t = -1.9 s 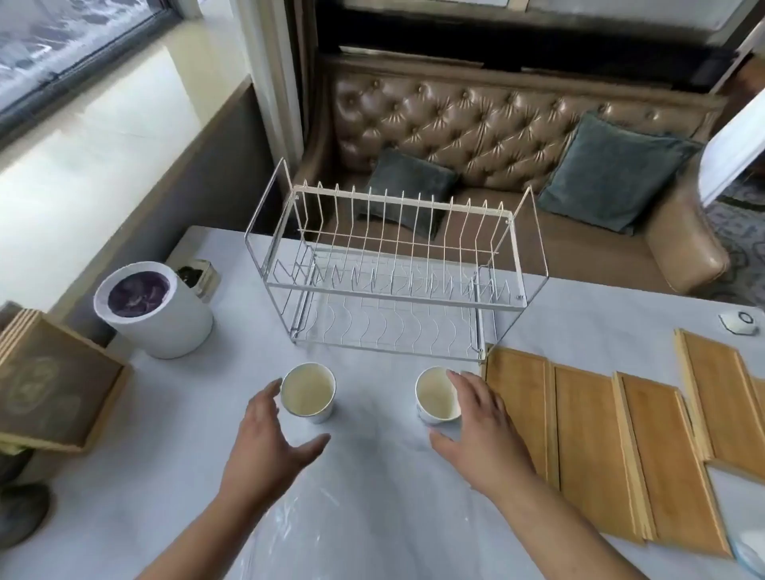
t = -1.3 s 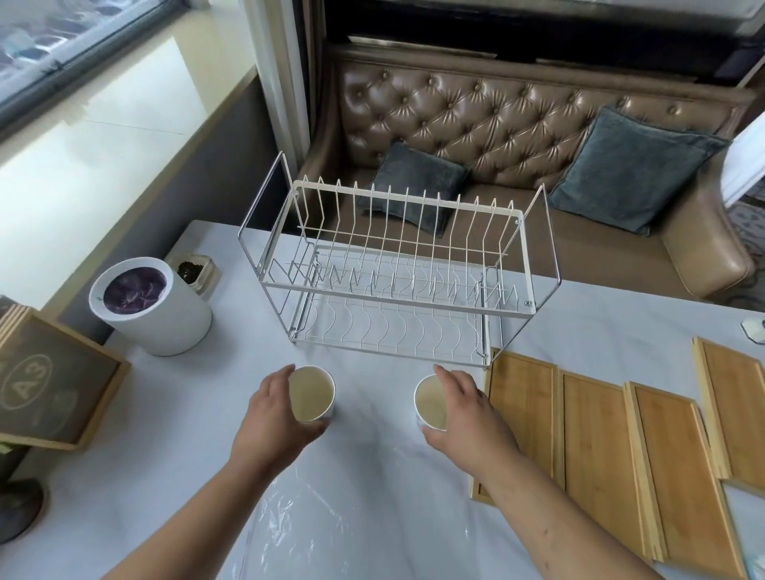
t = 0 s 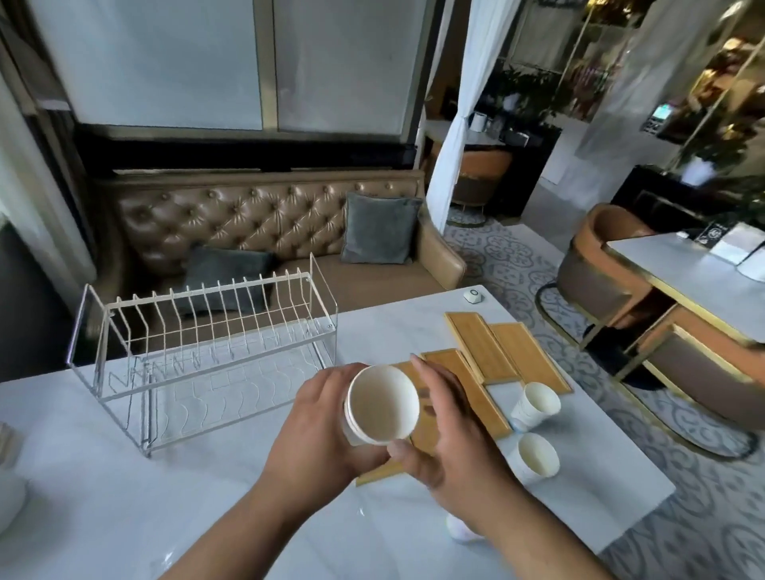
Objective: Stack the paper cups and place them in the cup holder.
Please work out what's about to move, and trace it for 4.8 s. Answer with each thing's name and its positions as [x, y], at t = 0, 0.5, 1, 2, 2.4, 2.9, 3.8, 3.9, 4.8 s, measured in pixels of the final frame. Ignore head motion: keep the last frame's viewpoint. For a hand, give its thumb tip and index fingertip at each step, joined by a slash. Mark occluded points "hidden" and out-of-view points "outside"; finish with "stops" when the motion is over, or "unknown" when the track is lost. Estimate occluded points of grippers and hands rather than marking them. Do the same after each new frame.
white paper cup: [355, 428] [445, 428] [443, 418] [419, 412] [427, 415] [476, 397] [541, 334] [543, 336] [511, 361]
white paper cup: [381, 405] [462, 407] [458, 395] hidden hidden hidden hidden hidden hidden
white paper cup: [461, 526] [487, 506] [503, 412] [462, 391] [461, 391] [513, 372] hidden hidden hidden
white paper cup: [533, 459] [533, 459] [533, 459] [533, 459] [533, 459] [524, 453] [550, 318] [552, 321] [516, 342]
white paper cup: [535, 407] [535, 407] [535, 407] [535, 407] [535, 407] [535, 407] hidden hidden [545, 356]
left hand: [401, 450]/[383, 378] [484, 452]/[462, 381] [477, 434]/[448, 375] [470, 432]/[449, 365] [471, 436]/[446, 368] [522, 413]/[492, 358] [579, 338]/[568, 292] [582, 341]/[570, 293] [554, 367]/[534, 319]
right hand: [402, 433]/[421, 364] [489, 526]/[488, 464] [493, 427]/[494, 374] [457, 414]/[459, 347] [530, 433]/[534, 408] [529, 467]/[531, 418] [586, 326]/[578, 278] [590, 327]/[576, 282] [551, 352]/[549, 322]

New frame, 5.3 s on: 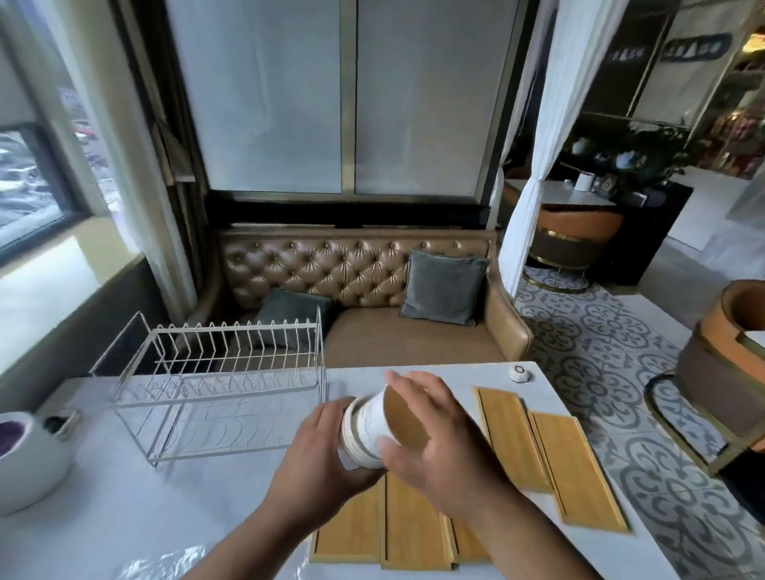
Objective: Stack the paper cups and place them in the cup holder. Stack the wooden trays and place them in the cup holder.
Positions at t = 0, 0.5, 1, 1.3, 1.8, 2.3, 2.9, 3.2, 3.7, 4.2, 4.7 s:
white paper cup: [350, 451] [320, 453] [260, 421] [258, 340] [280, 355] [278, 352] stops
white paper cup: [385, 422] [330, 432] [270, 388] [262, 306] [273, 323] [271, 317] stops
wooden tray: [349, 524] [349, 524] [349, 524] [349, 524] [349, 524] [349, 524] [349, 524] [349, 524] [349, 524] [315, 564] outside
left hand: [386, 471]/[368, 404] [339, 480]/[330, 418] [278, 430]/[269, 379] [239, 370]/[225, 343] [241, 391]/[234, 376] [234, 393]/[226, 366] [238, 451]/[241, 415] [302, 520]/[304, 475] outside/[348, 544] outside outside
right hand: [379, 441]/[383, 369] [299, 470]/[313, 390] [243, 413]/[258, 345] [241, 324]/[254, 278] [254, 339]/[263, 301] [256, 338]/[266, 296] [325, 439]/[349, 389] [380, 529]/[402, 473] outside/[411, 554] outside/[369, 569] outside

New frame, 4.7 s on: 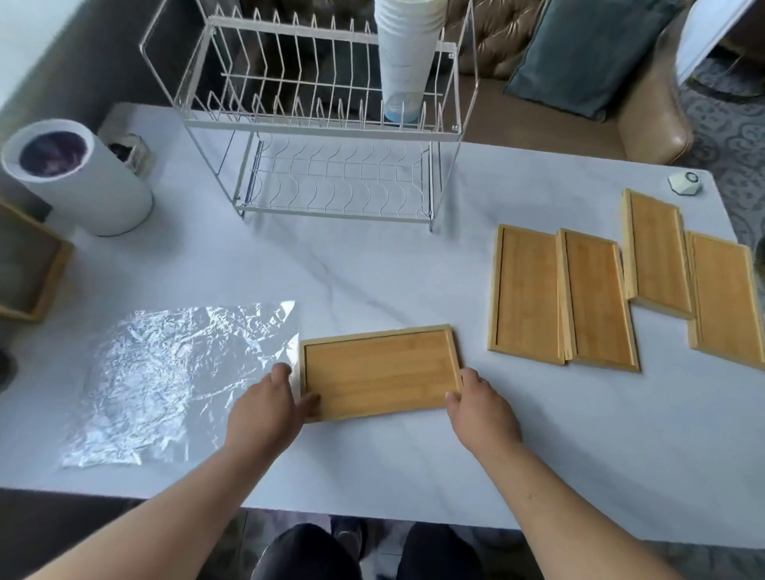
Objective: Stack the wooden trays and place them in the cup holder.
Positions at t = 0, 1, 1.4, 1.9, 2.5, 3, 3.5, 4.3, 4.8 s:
wooden tray: [379, 373] [398, 368] [398, 368] [398, 368] [398, 368] [398, 368] hidden hidden hidden
wooden tray: [527, 294] [527, 294] [527, 294] [505, 294] [473, 314] [394, 386] [385, 380] [395, 384] [395, 384]
left hand: [311, 393]/[288, 387] [456, 315]/[453, 280] [531, 259]/[528, 219] [504, 245]/[483, 222] [428, 241]/[415, 249] [313, 349]/[303, 367] [303, 349]/[295, 367] [361, 332]/[350, 326] [572, 287]/[566, 245]
right hand: [450, 390]/[462, 384] [530, 365]/[537, 372] [545, 355]/[555, 361] [527, 338]/[511, 350] [538, 348]/[534, 370] [475, 378]/[485, 398] [460, 371]/[466, 385] [512, 366]/[514, 387] [609, 373]/[639, 369]

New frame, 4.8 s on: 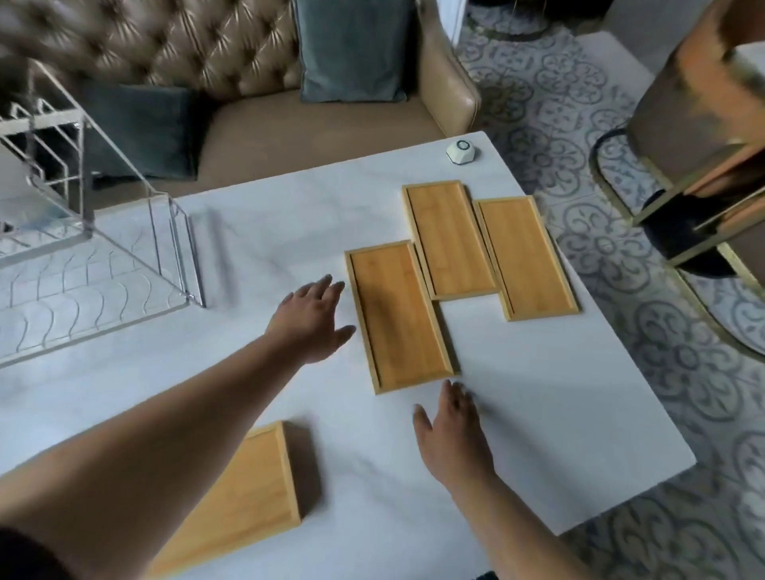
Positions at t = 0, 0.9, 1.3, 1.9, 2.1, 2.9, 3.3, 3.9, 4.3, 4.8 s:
wooden tray: [398, 316] [365, 336] [236, 440] [161, 539] [166, 524] [224, 484] [332, 412] [380, 374] stops
wooden tray: [449, 239] [449, 239] [449, 239] [449, 239] [449, 239] [449, 239] [449, 239] [449, 239] [449, 236] [412, 245]
left hand: [357, 320]/[340, 273] [290, 299]/[280, 320] [105, 436]/[90, 489] [29, 561]/outside [44, 540]/outside [123, 488]/[119, 525] [244, 408]/[237, 442] [370, 272]/[343, 259] [440, 200]/[421, 171] [350, 191]/[339, 202]
right hand: [419, 401]/[455, 375] [417, 386]/[435, 363] [334, 415]/[344, 430] [265, 476]/[278, 499] [266, 466]/[279, 486] [321, 436]/[327, 467] [414, 378]/[423, 403] [465, 313]/[464, 313] [473, 296]/[471, 293] [470, 288]/[474, 277]

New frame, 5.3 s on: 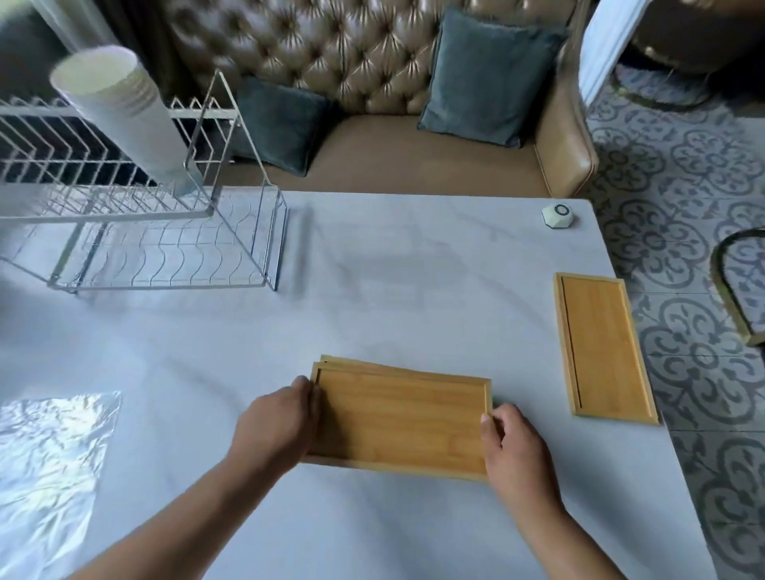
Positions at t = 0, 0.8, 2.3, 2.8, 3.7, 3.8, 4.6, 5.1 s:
wooden tray: [400, 421] [400, 412] [386, 438] [386, 438] hidden hidden hidden hidden
wooden tray: [605, 347] [605, 347] [584, 344] [446, 403] [398, 410] [397, 410] [410, 410] [405, 398]
left hand: [315, 389]/[301, 407] [327, 371]/[309, 407] [542, 270]/[527, 278] [373, 356]/[347, 389] [322, 371]/[303, 393] [325, 372]/[304, 386] [362, 387]/[352, 396] [348, 380]/[357, 379]
right hand: [486, 418]/[494, 435] [485, 417]/[478, 441] [628, 415]/[618, 416] [538, 418]/[536, 431] [489, 416]/[491, 432] [487, 416]/[489, 432] [476, 426]/[476, 433] [476, 419]/[471, 413]

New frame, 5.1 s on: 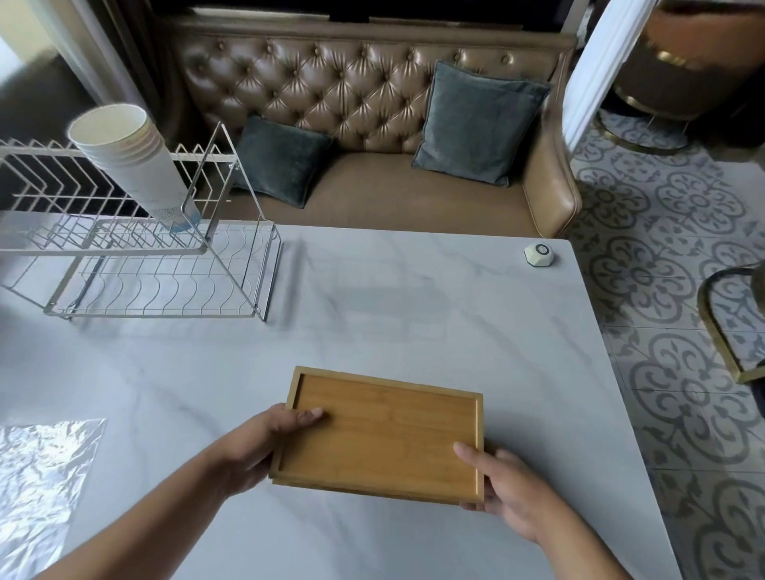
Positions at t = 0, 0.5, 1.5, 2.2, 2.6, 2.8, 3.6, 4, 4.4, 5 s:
wooden tray: [381, 434] [383, 447] [380, 457] [368, 460] [369, 458] [370, 457] [414, 476] [402, 505] [403, 515] [405, 501]
left hand: [322, 416]/[334, 413] [314, 464]/[313, 398] [317, 466]/[310, 404] [313, 465]/[306, 403] [314, 466]/[305, 403] [313, 469]/[306, 404] [403, 461]/[397, 413] [393, 523]/[387, 456] [395, 541]/[387, 477] [386, 523]/[375, 444]
right hand: [448, 458]/[447, 450] [452, 476]/[458, 408] [416, 475]/[435, 393] [371, 464]/[376, 387] [370, 464]/[377, 390] [371, 467]/[377, 401] [416, 465]/[417, 420] [422, 532]/[433, 435] [430, 545]/[435, 443] [431, 534]/[434, 451]

